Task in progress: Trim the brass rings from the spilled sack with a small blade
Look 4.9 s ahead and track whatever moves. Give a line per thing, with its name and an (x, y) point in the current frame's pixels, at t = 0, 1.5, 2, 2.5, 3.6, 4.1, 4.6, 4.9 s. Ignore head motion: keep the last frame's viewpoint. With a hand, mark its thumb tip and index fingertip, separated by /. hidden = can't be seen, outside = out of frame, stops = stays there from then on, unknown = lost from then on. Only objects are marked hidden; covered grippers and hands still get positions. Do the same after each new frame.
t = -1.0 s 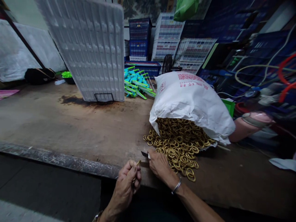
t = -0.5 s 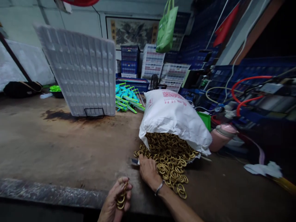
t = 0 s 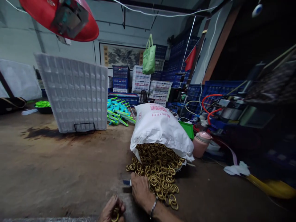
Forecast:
small blade with white-wrapped handle: (128, 183) (135, 193) (137, 191) (136, 188) (134, 198) (128, 170) (126, 175) (128, 175)
bunch of brass rings: (115, 215) hidden hidden hidden hidden outside outside (118, 221)
brass ring: hidden (130, 209) (132, 201) (131, 198) (130, 199) (123, 207) hidden hidden
right hand: (136, 183)/(132, 181) (131, 198)/(129, 201) (132, 195)/(133, 198) (130, 189)/(131, 195) (138, 199)/(134, 200) (133, 169)/(132, 167) (133, 173)/(131, 171) (135, 174)/(132, 174)

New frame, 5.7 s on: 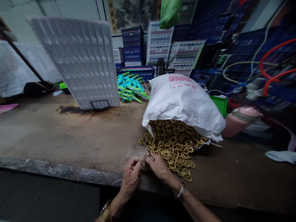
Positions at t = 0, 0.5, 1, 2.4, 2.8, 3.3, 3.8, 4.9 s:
small blade with white-wrapped handle: (150, 155) (149, 157) (144, 165) (145, 151) (145, 156) (145, 155) (142, 164) (137, 142)
bunch of brass rings: hidden hidden hidden (127, 177) (128, 169) (134, 181) hidden (126, 180)
brass ring: hidden hidden hidden (138, 152) (137, 163) (138, 162) (136, 164) hidden
left hand: (142, 160)/(142, 165) (142, 163)/(142, 169) (139, 162)/(138, 169) (131, 159)/(131, 163) (137, 161)/(137, 165) (138, 161)/(138, 168) (136, 161)/(136, 167) (129, 163)/(132, 165)
right hand: (145, 156)/(145, 163) (143, 157)/(144, 164) (150, 169)/(143, 167) (141, 151)/(141, 156) (138, 159)/(142, 169) (140, 156)/(141, 163) (147, 168)/(139, 166) (142, 143)/(140, 140)

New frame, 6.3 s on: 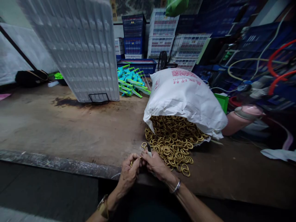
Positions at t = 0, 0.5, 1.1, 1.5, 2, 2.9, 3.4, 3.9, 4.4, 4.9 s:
small blade with white-wrapped handle: (149, 150) (149, 152) (143, 161) (143, 160) (144, 147) (147, 151) (147, 153) (143, 159) (141, 159) (144, 153)
bunch of brass rings: (131, 164) (133, 164) (130, 164) (130, 169) (130, 174) (135, 175) (131, 163) (131, 170) (131, 177) (131, 185)
brass ring: hidden hidden hidden hidden hidden (138, 154) (139, 157) (138, 159) (136, 160) (137, 165)
left hand: (141, 158)/(141, 164) (141, 159)/(141, 165) (138, 158)/(138, 165) (140, 166)/(139, 173) (133, 158)/(134, 164) (138, 155)/(140, 158) (140, 157)/(140, 162) (138, 156)/(137, 161) (138, 158)/(136, 164) (136, 163)/(135, 169)
right hand: (141, 152)/(144, 159) (143, 153)/(145, 161) (148, 164)/(141, 162) (149, 165)/(143, 165) (148, 149)/(147, 146) (139, 152)/(135, 155) (140, 152)/(141, 158) (146, 162)/(141, 161) (147, 162)/(142, 161) (150, 156)/(146, 154)

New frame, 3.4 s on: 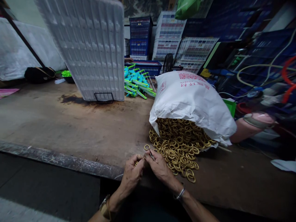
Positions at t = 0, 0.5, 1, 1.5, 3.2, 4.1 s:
small blade with white-wrapped handle: (152, 155) (147, 161) (145, 161) (148, 155) (148, 153) (152, 161)
bunch of brass rings: (136, 164) (136, 171) (135, 179) (135, 188) (135, 163) hidden
brass ring: (144, 158) (142, 161) (141, 162) (142, 167) hidden hidden
brass ring: hidden hidden hidden hidden (142, 156) (148, 161)
left hand: (145, 159)/(145, 164) (142, 158)/(141, 163) (142, 160)/(140, 165) (141, 165)/(139, 171) (144, 158)/(143, 161) (149, 158)/(147, 164)
right hand: (145, 154)/(146, 160) (151, 164)/(145, 163) (151, 164)/(146, 163) (154, 158)/(150, 156) (144, 152)/(144, 156) (157, 167)/(151, 165)

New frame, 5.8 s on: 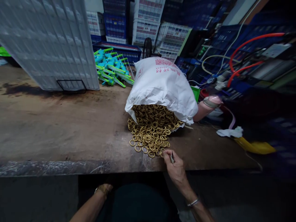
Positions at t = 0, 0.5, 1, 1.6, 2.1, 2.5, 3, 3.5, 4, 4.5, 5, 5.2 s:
small blade with white-wrapped handle: (172, 158) (155, 155) (156, 152) (142, 149) (140, 150) (146, 141) (145, 150) (137, 157) (137, 153) (130, 143) (133, 142) (136, 141)
brass ring: (163, 154) (152, 160) (152, 156) (135, 158) (132, 153) (138, 143) (140, 148) (134, 155) (134, 160) (120, 159) hidden hidden
right hand: (165, 153)/(163, 155) (154, 156)/(157, 154) (156, 154)/(156, 156) (136, 158)/(139, 159) (133, 149)/(136, 151) (139, 141)/(141, 145) (143, 151)/(140, 152) (144, 163)/(136, 157) (143, 157)/(137, 152) (135, 145)/(132, 141) (133, 145)/(131, 145) (130, 147)/(132, 148)

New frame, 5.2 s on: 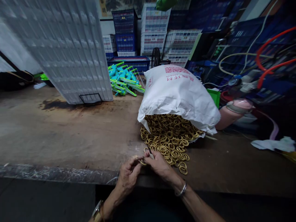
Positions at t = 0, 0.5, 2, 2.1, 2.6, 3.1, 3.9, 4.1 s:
small blade with white-wrapped handle: (150, 153) (150, 158) (142, 154) (142, 152) (144, 153) (151, 153) (152, 155) (148, 160)
brass ring: hidden hidden (129, 182) (129, 180) (131, 174) hidden hidden hidden
brass ring: (143, 162) (142, 162) (136, 166) (135, 166) (132, 171) hidden hidden hidden
left hand: (142, 164)/(144, 158) (142, 162)/(142, 166) (136, 163)/(141, 169) (135, 164)/(138, 166) (135, 159)/(136, 163) (144, 157)/(142, 163) (142, 161)/(144, 168) (141, 160)/(142, 168)
right hand: (144, 159)/(146, 160) (143, 157)/(145, 164) (148, 155)/(145, 151) (149, 154)/(145, 151) (151, 157)/(147, 154) (147, 157)/(148, 160) (147, 156)/(146, 163) (149, 162)/(146, 165)

